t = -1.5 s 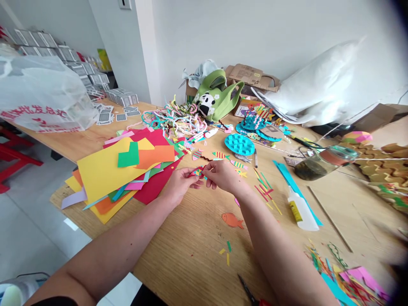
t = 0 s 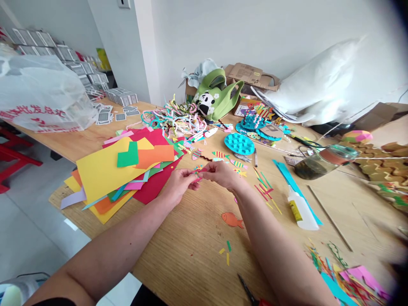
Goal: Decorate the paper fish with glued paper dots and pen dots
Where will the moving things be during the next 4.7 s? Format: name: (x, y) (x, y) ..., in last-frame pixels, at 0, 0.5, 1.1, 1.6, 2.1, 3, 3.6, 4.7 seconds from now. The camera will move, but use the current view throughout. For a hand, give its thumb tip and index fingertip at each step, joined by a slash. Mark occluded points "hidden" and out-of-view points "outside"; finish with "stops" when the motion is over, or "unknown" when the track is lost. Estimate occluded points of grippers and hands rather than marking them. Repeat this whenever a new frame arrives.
left hand: (203, 175)/(201, 178) (195, 169)/(199, 175) (203, 175)/(200, 177) (203, 179)/(202, 181) (203, 176)/(201, 179) stops

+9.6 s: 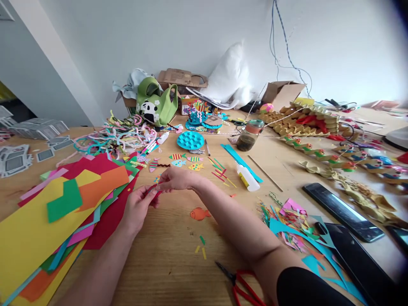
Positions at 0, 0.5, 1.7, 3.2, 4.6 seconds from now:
red paper fish: (155, 190) (155, 192) (154, 187) (156, 186) (164, 191)
left hand: (161, 190)/(159, 190) (160, 189)/(159, 192) (156, 188)/(157, 191) (153, 186)/(155, 188) (163, 193)/(163, 192)
right hand: (156, 192)/(162, 192) (161, 191)/(163, 195) (154, 190)/(163, 188) (171, 164)/(173, 168) (244, 175)/(247, 168)

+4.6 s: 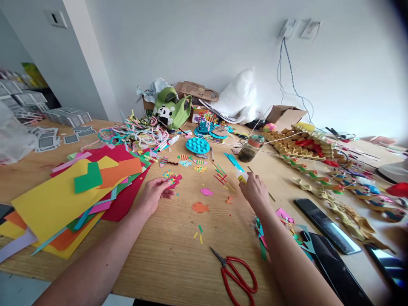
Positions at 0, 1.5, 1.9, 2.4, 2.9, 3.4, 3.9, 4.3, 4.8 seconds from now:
glue bottle with yellow label: (243, 179) (196, 201) (196, 200) (197, 200) (196, 201) (193, 200) (191, 199) (194, 197) (190, 197)
right hand: (243, 181)/(247, 175) (198, 206)/(196, 194) (199, 206)/(196, 194) (199, 205)/(196, 193) (198, 205)/(196, 194) (199, 206)/(192, 194) stops

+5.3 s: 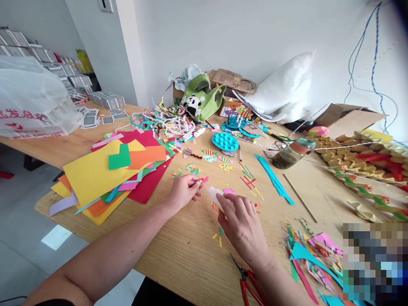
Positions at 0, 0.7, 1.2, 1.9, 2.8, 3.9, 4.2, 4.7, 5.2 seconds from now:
red paper fish: (201, 183) (202, 182) (201, 181) (199, 182) (200, 180) (191, 170) (193, 172) stops
glue bottle with yellow label: (217, 197) (219, 197) (226, 203) (261, 189) (273, 189) stops
left hand: (201, 185)/(203, 183) (200, 184)/(203, 181) (202, 181)/(201, 180) (204, 181)/(199, 180) (203, 183)/(199, 179) (192, 170)/(191, 168) (196, 172)/(192, 171) (196, 173)/(193, 173) (197, 174)/(195, 174)
right hand: (224, 210)/(216, 196) (226, 210)/(217, 196) (226, 207)/(224, 193) (269, 187)/(256, 184) (271, 182)/(273, 189) (214, 195)/(207, 195) (213, 200)/(200, 193) (212, 192)/(199, 189) (221, 193)/(214, 191)

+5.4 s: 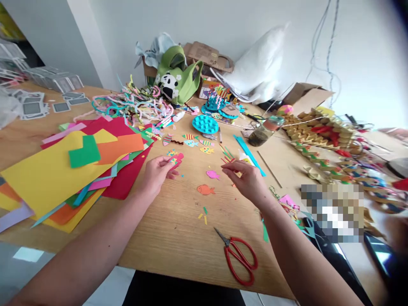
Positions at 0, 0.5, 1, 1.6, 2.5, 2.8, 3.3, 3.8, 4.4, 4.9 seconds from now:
long wooden stick: (270, 169) (270, 160) (284, 154) (236, 143) (212, 154) (202, 153) (196, 158) (211, 151) (208, 158) (208, 159)
tiny blue paper dot: (182, 176) (182, 176) (182, 176) (182, 176) (182, 176) (182, 176) (182, 176) (183, 168) (182, 164) hidden
right hand: (225, 168)/(220, 168) (267, 151)/(262, 152) (283, 152)/(284, 145) (219, 142)/(209, 150) (199, 153)/(194, 163) (196, 153)/(196, 164) (187, 159)/(192, 170) (197, 152)/(194, 163) (193, 159)/(190, 167) (193, 159)/(190, 165)

